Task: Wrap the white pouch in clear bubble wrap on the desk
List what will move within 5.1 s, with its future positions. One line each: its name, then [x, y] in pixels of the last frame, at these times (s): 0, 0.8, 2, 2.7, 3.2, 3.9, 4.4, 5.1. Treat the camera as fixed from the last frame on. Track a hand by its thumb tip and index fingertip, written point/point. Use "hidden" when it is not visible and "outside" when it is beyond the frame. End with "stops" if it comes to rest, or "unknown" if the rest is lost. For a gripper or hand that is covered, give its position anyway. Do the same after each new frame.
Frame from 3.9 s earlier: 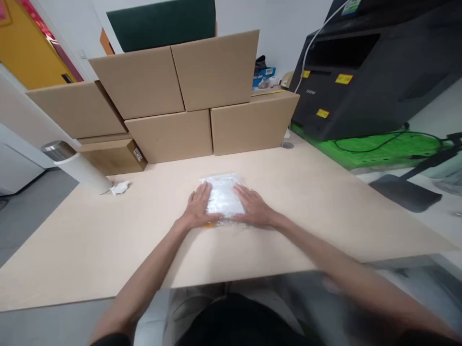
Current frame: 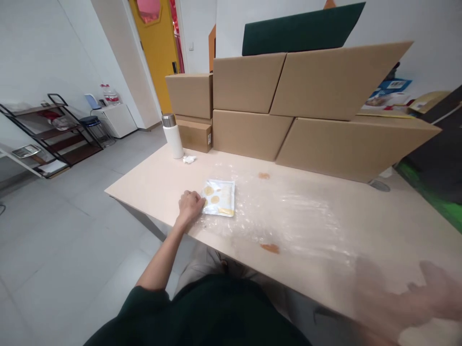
white pouch with yellow print: [219, 198] [219, 199] [250, 198] [249, 205] [298, 199] [302, 213] [299, 204] [280, 201]
clear bubble wrap sheet: [273, 216] [270, 217] [270, 203] [273, 206] [298, 202] [301, 218] [300, 215] [281, 207]
left hand: [203, 198]/[200, 199] [206, 196]/[201, 198] [250, 196]/[251, 203] [236, 199]/[227, 188] [306, 224]/[308, 213] [305, 215]/[300, 196] [282, 189]/[278, 178] [269, 217]/[267, 185]

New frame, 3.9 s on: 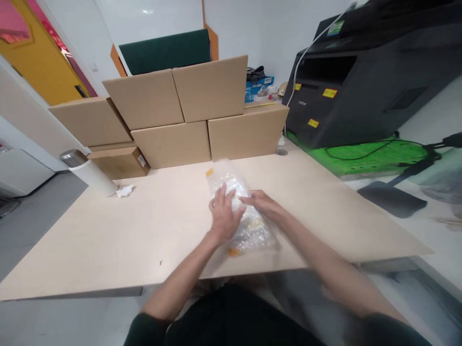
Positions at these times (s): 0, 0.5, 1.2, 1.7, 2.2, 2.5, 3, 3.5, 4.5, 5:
white pouch with yellow print: [240, 205] [233, 200] [226, 200] [226, 199] [227, 197] [226, 195] [201, 204] [197, 215] [208, 227] [177, 222]
clear bubble wrap sheet: [240, 210] [236, 209] [228, 205] [228, 204] [230, 204] [231, 202] [220, 204] [221, 217] [223, 221] [223, 220]
left hand: [242, 205]/[234, 190] [213, 194]/[212, 183] [222, 219]/[211, 189] [221, 223]/[212, 190] [227, 234]/[224, 197] [220, 206]/[227, 199] [186, 207]/[189, 199] [185, 232]/[166, 222] [193, 233]/[190, 241] [156, 226]/[156, 233]
right hand: [238, 198]/[245, 201] [241, 184]/[242, 188] [235, 215]/[236, 187] [238, 219]/[238, 188] [249, 191]/[249, 186] [246, 194]/[248, 185] [258, 185]/[261, 177] unknown

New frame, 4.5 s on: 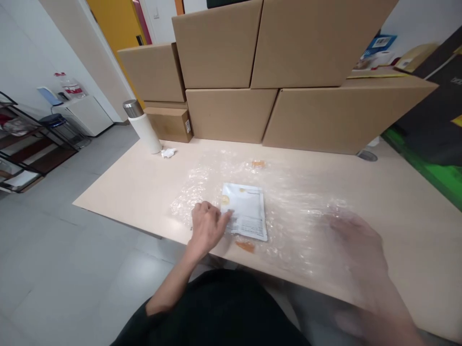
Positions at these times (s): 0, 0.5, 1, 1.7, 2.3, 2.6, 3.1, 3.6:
white pouch with yellow print: [243, 211] [210, 195] [204, 194] [202, 190] [235, 194] [229, 195] [275, 181] [273, 187]
clear bubble wrap sheet: [263, 211] [264, 210] [266, 209] [251, 197] [251, 189] [251, 194] [276, 180] [276, 185]
left hand: [226, 212]/[221, 217] [190, 192]/[189, 198] [183, 191]/[182, 194] [193, 186]/[191, 188] [242, 201]/[242, 199] [219, 194]/[211, 183] [282, 202]/[282, 185] [291, 211]/[290, 195]

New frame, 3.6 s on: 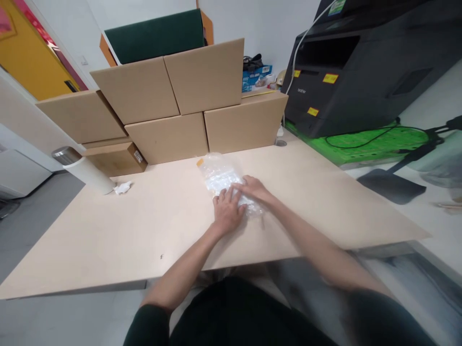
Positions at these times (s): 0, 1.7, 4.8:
white pouch with yellow print: [227, 190] [223, 195] [199, 217]
clear bubble wrap sheet: [228, 187] [226, 201] [214, 210]
left hand: [244, 205]/[240, 192] [216, 220]/[208, 186] [166, 233]/[167, 234]
right hand: [233, 183]/[240, 184] [237, 211]/[235, 181] [258, 187]/[262, 183]

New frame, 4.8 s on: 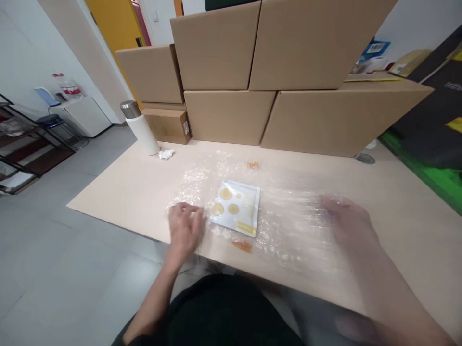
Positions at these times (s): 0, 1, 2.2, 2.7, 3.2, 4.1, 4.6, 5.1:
white pouch with yellow print: [235, 208] [197, 197] [229, 196] [246, 197] [274, 193] [277, 199] [263, 192] [261, 195]
clear bubble wrap sheet: [254, 207] [258, 207] [252, 191] [262, 190] [277, 191] [281, 211] [265, 198] [265, 199]
left hand: [199, 210]/[199, 211] [175, 198]/[171, 198] [247, 218]/[240, 213] [231, 196]/[228, 180] [297, 225]/[295, 210] [257, 184]/[263, 180] [254, 193]/[247, 175] [249, 214]/[252, 177]
right hand: [319, 200]/[325, 197] [317, 194]/[332, 180] [243, 195]/[244, 190] [253, 186]/[241, 191] [310, 189]/[306, 192] [296, 185]/[295, 181] [276, 193]/[284, 174] [274, 207]/[287, 178]

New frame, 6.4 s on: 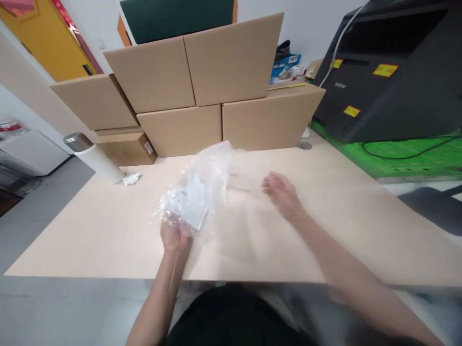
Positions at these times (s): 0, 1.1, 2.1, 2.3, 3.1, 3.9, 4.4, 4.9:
white pouch with yellow print: [191, 202] [206, 214] [206, 216] [204, 217] [163, 218] [188, 203] [192, 212] [227, 186]
clear bubble wrap sheet: [205, 190] [230, 195] [219, 211] [218, 211] [217, 207] [209, 203] [213, 203] [226, 184]
left hand: [179, 212]/[175, 214] [182, 245]/[180, 230] [192, 225]/[188, 232] [184, 222]/[184, 232] [142, 225]/[143, 232] [185, 209]/[197, 209] [185, 214]/[176, 203] [236, 204]/[238, 191]
right hand: [268, 180]/[270, 175] [281, 208]/[281, 210] unknown

